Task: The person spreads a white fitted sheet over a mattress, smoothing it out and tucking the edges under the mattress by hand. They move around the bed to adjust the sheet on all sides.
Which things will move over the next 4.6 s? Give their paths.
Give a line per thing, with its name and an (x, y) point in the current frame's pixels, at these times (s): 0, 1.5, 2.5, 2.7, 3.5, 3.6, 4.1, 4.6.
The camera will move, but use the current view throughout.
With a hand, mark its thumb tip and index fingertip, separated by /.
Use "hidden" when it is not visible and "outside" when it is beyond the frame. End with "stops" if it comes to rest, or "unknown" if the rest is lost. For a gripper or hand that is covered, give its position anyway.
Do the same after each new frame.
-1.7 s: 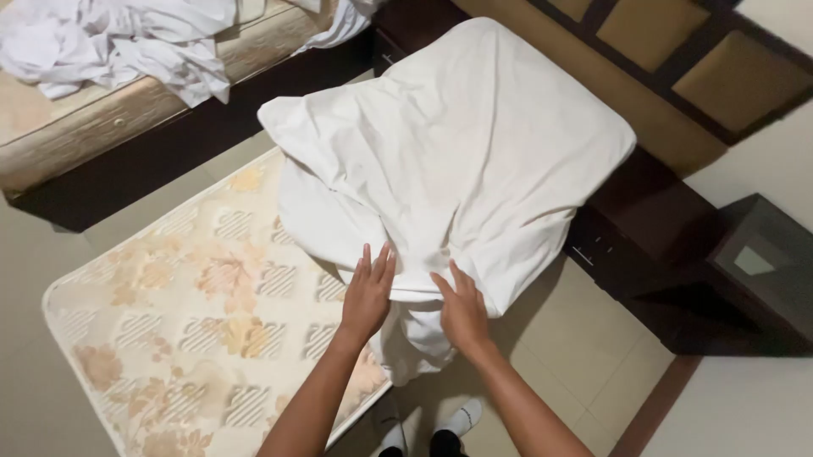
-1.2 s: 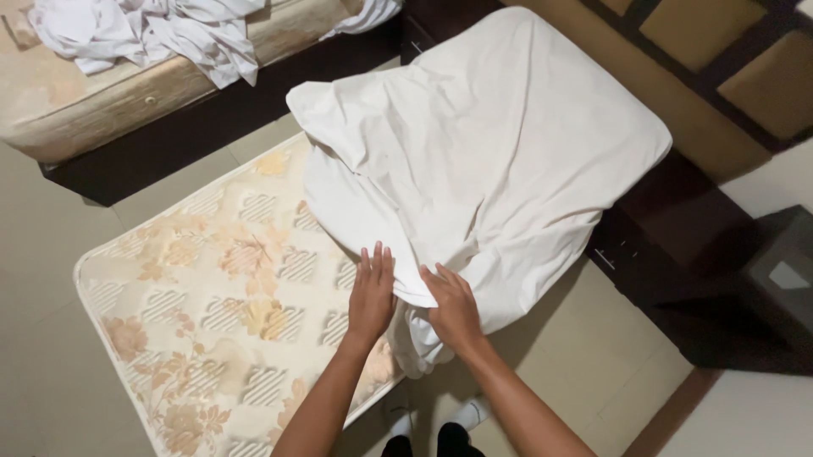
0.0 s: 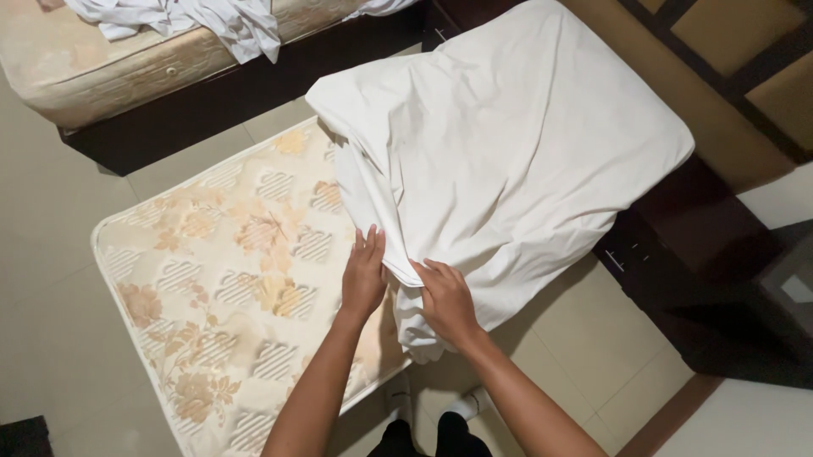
white fitted sheet: (495, 163) (487, 161) (486, 166) (489, 173) (486, 209) (485, 218) (442, 220) (428, 205)
left hand: (382, 263)/(381, 230) (354, 269)/(356, 236) (334, 271)/(334, 247) (338, 286)/(341, 260) (355, 308)/(358, 286) (336, 320)/(338, 298) (293, 345)/(297, 319) (309, 291)/(305, 260)
right hand: (425, 285)/(413, 260) (418, 279)/(408, 249) (413, 284)/(406, 249) (381, 298)/(382, 255) (402, 336)/(389, 307) (394, 336)/(383, 310) (312, 348)/(299, 317) (314, 346)/(289, 313)

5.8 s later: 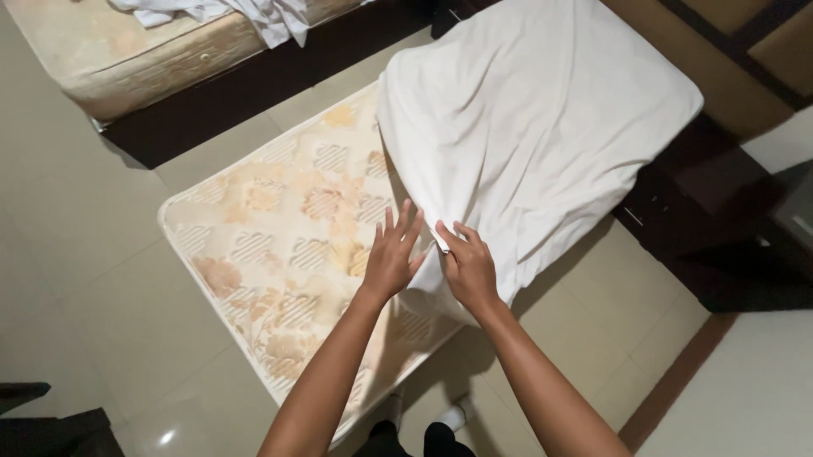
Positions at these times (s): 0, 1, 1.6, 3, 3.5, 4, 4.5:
white fitted sheet: (523, 129) (504, 154) (496, 159) (486, 220) (481, 205) (455, 197) (454, 194)
left hand: (424, 257)/(420, 210) (325, 252)/(334, 239) (335, 269)/(312, 238) (478, 319)/(496, 297) (446, 266)/(446, 238) (436, 245)/(434, 223) (448, 254)/(453, 236)
right hand: (446, 251)/(437, 224) (363, 274)/(351, 253) (401, 285)/(400, 257) (532, 318)/(532, 288) (486, 302)/(482, 268) (460, 265)/(449, 240) (462, 260)/(460, 234)

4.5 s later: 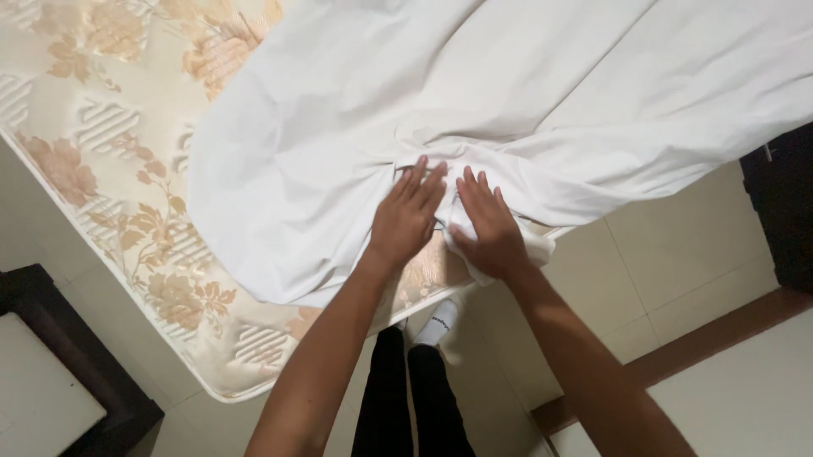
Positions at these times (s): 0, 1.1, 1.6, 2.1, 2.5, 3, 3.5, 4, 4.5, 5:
white fitted sheet: (464, 108) (464, 125) (460, 163) (453, 215) (390, 309) (338, 405) (346, 400) (387, 354) (417, 382) (391, 371)
left hand: (431, 212)/(446, 183) (422, 214)/(425, 176) (419, 265)/(424, 234) (363, 322)/(384, 300) (299, 383)/(313, 366) outside/(274, 452) (283, 454)/(282, 445) (320, 417)/(341, 405) outside (210, 382)/(233, 366)
right hand: (451, 230)/(460, 183) (456, 224)/(449, 185) (453, 278)/(446, 244) (409, 349)/(403, 317) (336, 408)/(329, 382) outside/(287, 450) outside outside outside/(369, 453) outside

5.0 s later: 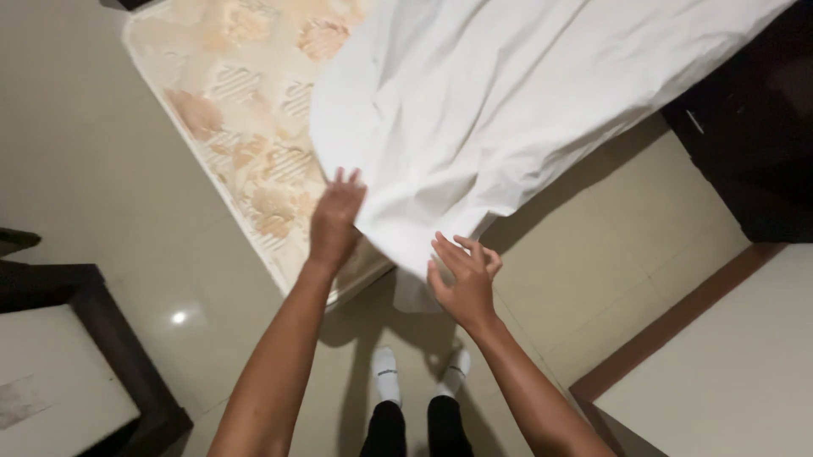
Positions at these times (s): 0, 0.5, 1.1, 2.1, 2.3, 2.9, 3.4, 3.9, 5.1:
white fitted sheet: (502, 91) (510, 37) (530, 4) outside outside outside outside (464, 23) outside
left hand: (340, 207)/(361, 185) (367, 209)/(378, 189) (307, 96)/(326, 70) (338, 55)/(354, 26) (313, 19)/outside (307, 20)/(328, 4) (316, 20)/outside (378, 102)/(388, 97) (152, 8)/outside
right hand: (431, 266)/(432, 242) (390, 228)/(384, 196) (400, 184)/(397, 147) (367, 131)/(356, 80) (359, 124)/(352, 79) (329, 43)/(348, 12) (321, 64)/(329, 30) (397, 143)/(412, 138) (260, 88)/(294, 45)

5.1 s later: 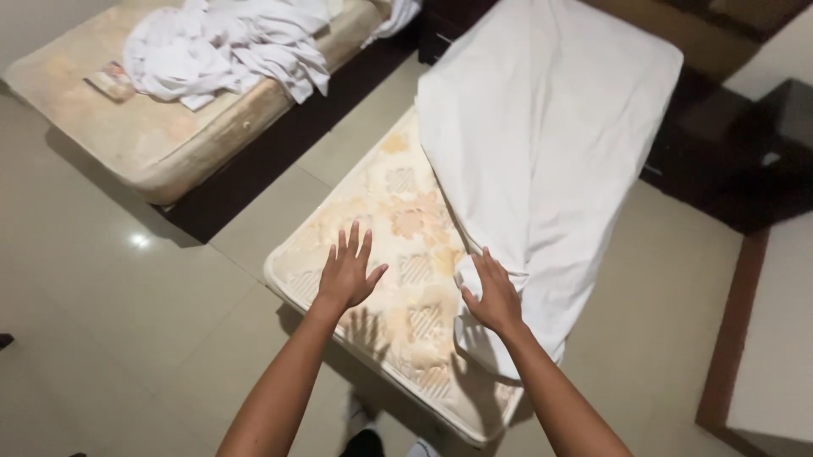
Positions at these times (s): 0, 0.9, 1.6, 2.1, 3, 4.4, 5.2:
white fitted sheet: (546, 159) (528, 146) (528, 146) (528, 146) (528, 146) (528, 146) (520, 144)
left hand: (385, 267)/(367, 231) (229, 231)/(211, 194) (227, 129)/(216, 98) (248, 95)/(247, 65) (263, 55)/(274, 29) (415, 121)/(434, 104) (444, 117)/(461, 105)
right hand: (464, 289)/(475, 255) (336, 242)/(353, 207) (318, 154)/(333, 127) (337, 137)/(358, 115) (332, 114)/(358, 101) (421, 134)/(447, 123) (477, 113)/(487, 103)

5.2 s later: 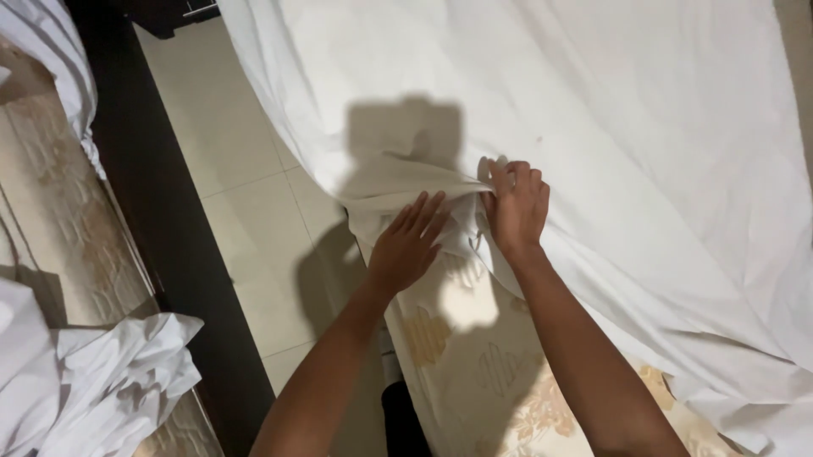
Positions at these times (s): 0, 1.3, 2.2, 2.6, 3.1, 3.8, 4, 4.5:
white fitted sheet: (559, 133) (540, 194) (553, 301) (544, 349) (556, 333) (541, 279) (534, 273) (533, 280)
left hand: (438, 247)/(445, 205) (420, 267)/(435, 250) (439, 422)/(449, 414) (424, 445)/(434, 429) (461, 422)/(477, 410) (488, 363)/(498, 338) (473, 356)/(476, 325) (464, 350)/(469, 323)
right hand: (487, 193)/(490, 161) (465, 278)/(459, 240) (486, 435)/(475, 414) outside/(464, 439) (491, 449)/(490, 427) (465, 383)/(483, 338) (474, 371)/(485, 322) (490, 359)/(483, 332)

